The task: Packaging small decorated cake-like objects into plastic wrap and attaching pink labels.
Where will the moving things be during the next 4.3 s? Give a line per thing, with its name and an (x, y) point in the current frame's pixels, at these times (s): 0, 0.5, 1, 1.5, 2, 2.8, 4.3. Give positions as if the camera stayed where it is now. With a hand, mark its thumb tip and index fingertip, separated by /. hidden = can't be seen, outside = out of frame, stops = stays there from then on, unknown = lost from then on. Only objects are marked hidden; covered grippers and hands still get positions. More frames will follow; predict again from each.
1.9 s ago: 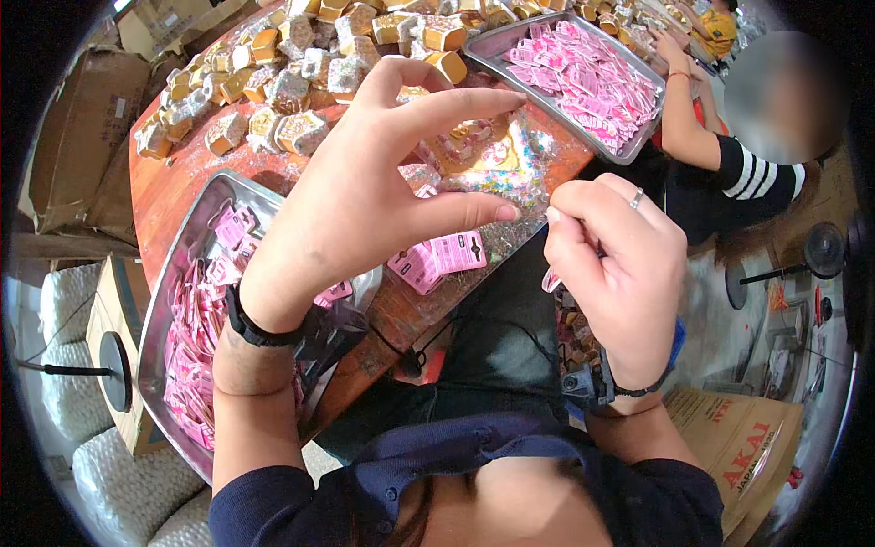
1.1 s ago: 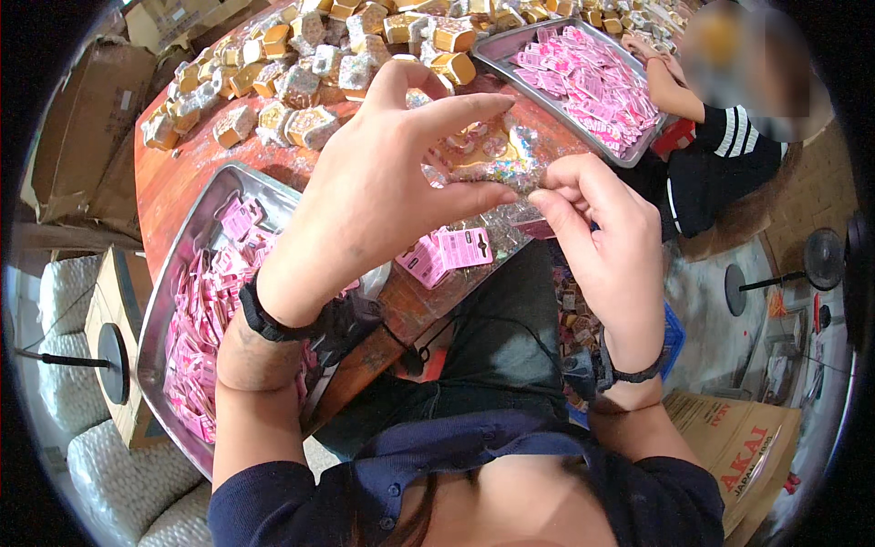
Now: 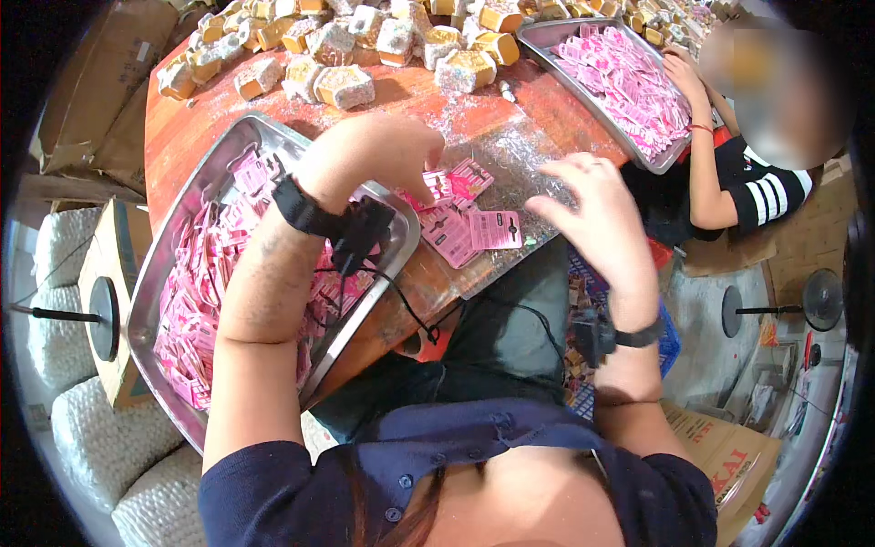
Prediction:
wrapped toy cake with sprinkles: (344, 86) (344, 86) (344, 86) (344, 86) (344, 86) (344, 86) (513, 128)
pink hang tag: (435, 185) (434, 182) (511, 84) (535, 83) (544, 152) (541, 242) (566, 221)
left hand: (422, 199)/(425, 165) (434, 179)/(427, 158) (496, 66)/(488, 74) (502, 61)/(502, 67) (548, 162)/(561, 70) (552, 155)/(534, 156) (561, 163)/(569, 117)
right hand: (545, 201)/(554, 174) (535, 173)/(539, 168) (592, 144)/(594, 133) (591, 146)/(611, 140) (586, 123)/(573, 108) (561, 159)/(542, 144) (576, 148)/(576, 136)

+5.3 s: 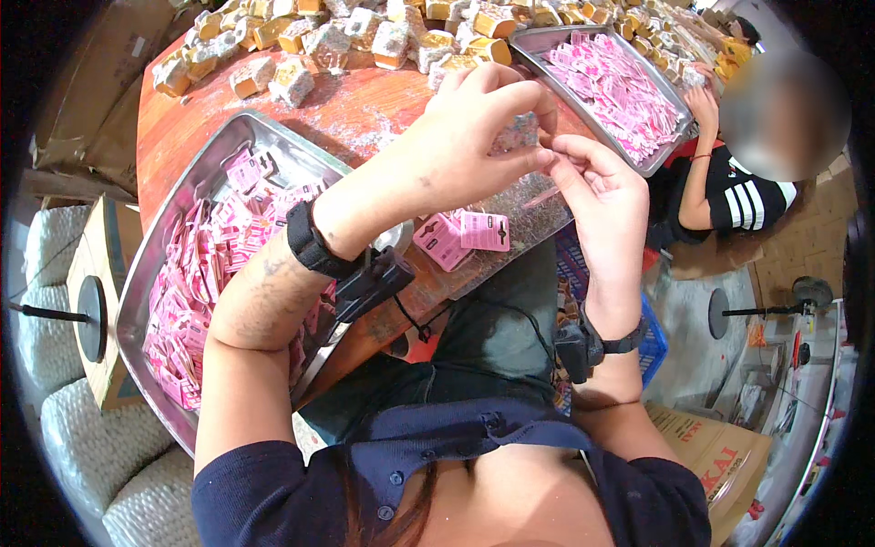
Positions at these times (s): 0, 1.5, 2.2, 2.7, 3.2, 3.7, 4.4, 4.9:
wrapped toy cake with sprinkles: (514, 133) (551, 150) (538, 133) (534, 142) (518, 145) stops
pink hang tag: (543, 197) (576, 221) (570, 236) (557, 215) (560, 218) (562, 221) stops
left hand: (542, 157)/(540, 120) (577, 148)/(527, 127) (562, 144)/(503, 116) (553, 168)/(515, 120) (515, 160)/(566, 141) (526, 159)/(546, 132) (552, 167)/(508, 132) (553, 168)/(507, 127)
right hand: (553, 158)/(547, 139) (601, 164)/(606, 150) (581, 188)/(581, 168) (579, 193)/(573, 181) (565, 181)/(560, 167) (568, 179)/(561, 160) (572, 179)/(568, 163) (575, 181)/(567, 165)

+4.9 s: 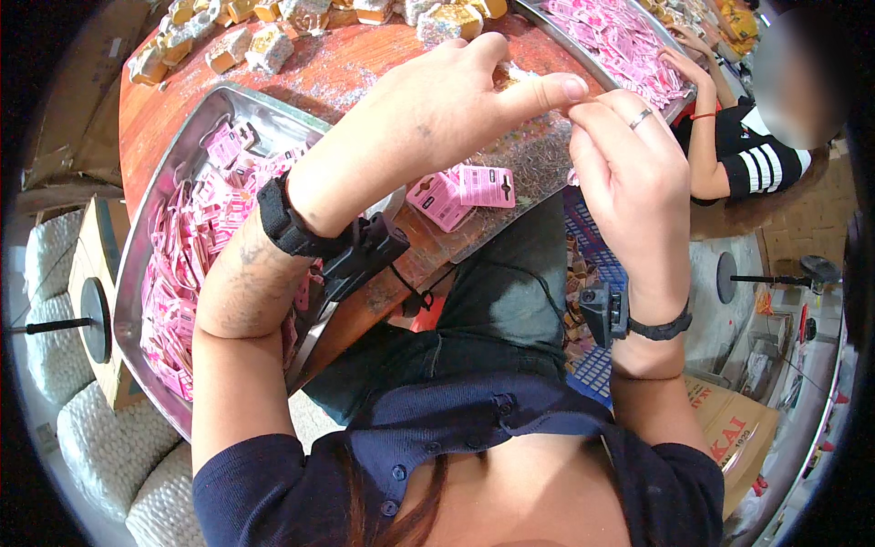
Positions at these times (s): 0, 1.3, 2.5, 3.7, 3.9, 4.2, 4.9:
wrapped toy cake with sprinkles: (511, 77) (515, 73) (619, 167) hidden hidden hidden hidden
pink hang tag: (573, 178) (560, 175) (614, 227) hidden hidden hidden hidden
left hand: (561, 112)/(506, 71) (542, 68)/(488, 51) (480, 51)/(482, 36) (443, 138)/(427, 128) (435, 113)/(418, 110) (426, 106)/(410, 101) (425, 97)/(411, 89)
right hand: (586, 127)/(578, 109) (566, 121)/(563, 110) (630, 206)/(635, 136) (540, 141)/(543, 136) (496, 160)/(491, 151) (478, 158)/(476, 144) (470, 147)/(474, 141)

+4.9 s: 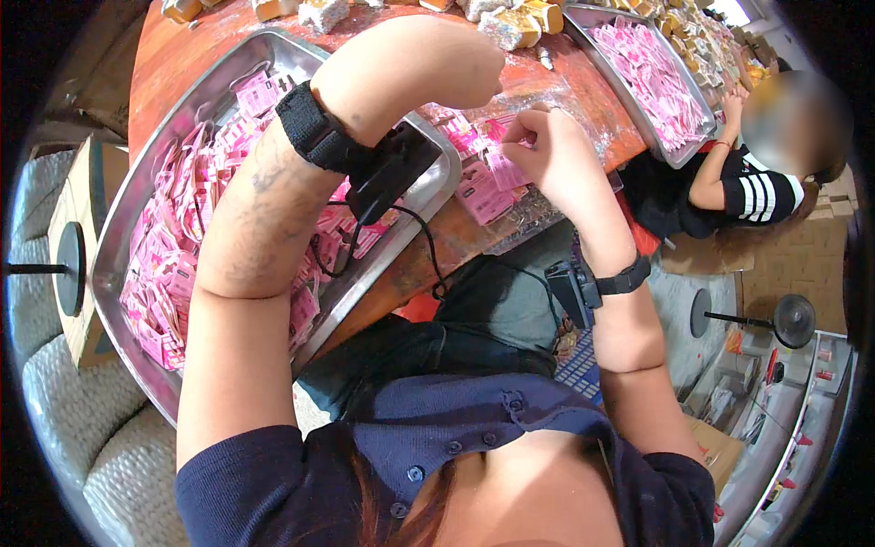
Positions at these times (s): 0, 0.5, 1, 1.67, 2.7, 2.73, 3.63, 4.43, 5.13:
wrapped toy cake with sprinkles: (323, 12) (323, 12) (323, 12) (323, 12) (323, 12) (323, 12) (323, 12) outside (535, 188)
pink hang tag: (487, 133) (487, 133) (533, 129) (531, 124) (566, 190) (548, 187) (550, 169) (538, 172) (531, 219)
left hand: (482, 91)/(467, 80) (483, 83)/(465, 77) (547, 104)/(564, 89) (567, 109)/(562, 99) (612, 113)/(610, 110) (609, 114)/(603, 112) outside/(492, 14) outside (500, 213)/(457, 132)
right hand: (513, 148)/(517, 144) (502, 148)/(507, 144) (580, 110)/(578, 103) (599, 124)/(594, 118) (612, 128)/(595, 110) (608, 128)/(591, 112) (621, 134)/(615, 127) (599, 154)/(594, 143) (622, 252)/(628, 243)

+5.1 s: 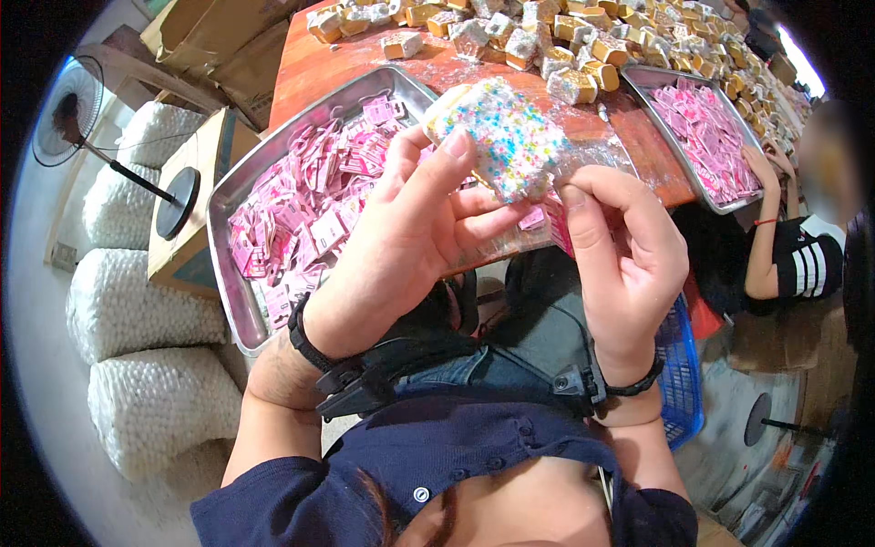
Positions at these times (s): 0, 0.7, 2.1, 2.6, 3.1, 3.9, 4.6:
wrapped toy cake with sprinkles: (498, 137) (505, 168) (668, 320) hidden hidden hidden hidden
pink hang tag: (558, 223) (559, 275) (659, 354) hidden hidden hidden hidden
pink hang tag: hidden hidden (525, 160) (538, 176) (519, 167) (572, 187) (537, 195)
left hand: (467, 137)/(475, 122) (465, 193)/(442, 137) (530, 189)/(542, 185) (520, 185)/(528, 168) (519, 144)/(520, 118) (575, 172)/(564, 131) (574, 175)/(575, 154)
right hand: (577, 194)/(577, 183) (583, 253)/(585, 233) (665, 340)/(672, 283) (578, 194)/(580, 180) (600, 187)/(609, 188) (594, 164)/(588, 163) (589, 169)/(581, 165)

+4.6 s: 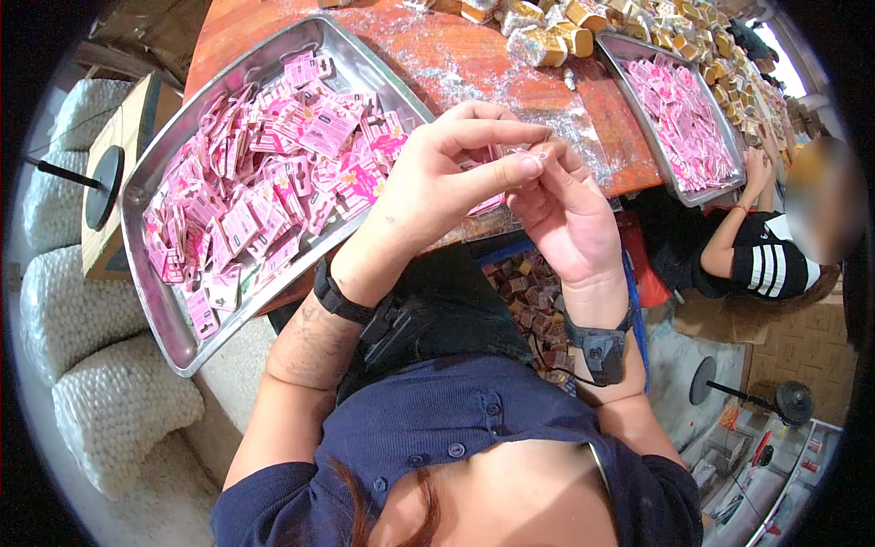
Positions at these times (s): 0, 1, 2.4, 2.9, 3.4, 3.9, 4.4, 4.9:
wrapped toy cake with sprinkles: (536, 46) (536, 50) (589, 140) (591, 146) (591, 148) (591, 158) (606, 293) hidden
pink hang tag: (487, 185) (424, 186) (505, 231) (471, 258) (475, 260) (513, 220) (563, 319) hidden
pink hang tag: hidden hidden hidden hidden hidden hidden (504, 181) (516, 168)
left hand: (537, 167)/(540, 136) (431, 123)/(442, 127) (535, 191)/(528, 187) (542, 198)/(537, 202) (541, 189)/(537, 193) (547, 186)/(524, 147) (483, 160)/(494, 146) (508, 148)/(506, 134)
right hand: (555, 156)/(546, 151) (537, 66)/(547, 20) (550, 188)/(620, 100) (552, 185)/(629, 108) (555, 185)/(630, 113) (561, 196)/(629, 123) (621, 291)/(627, 247) (556, 165)/(562, 162)

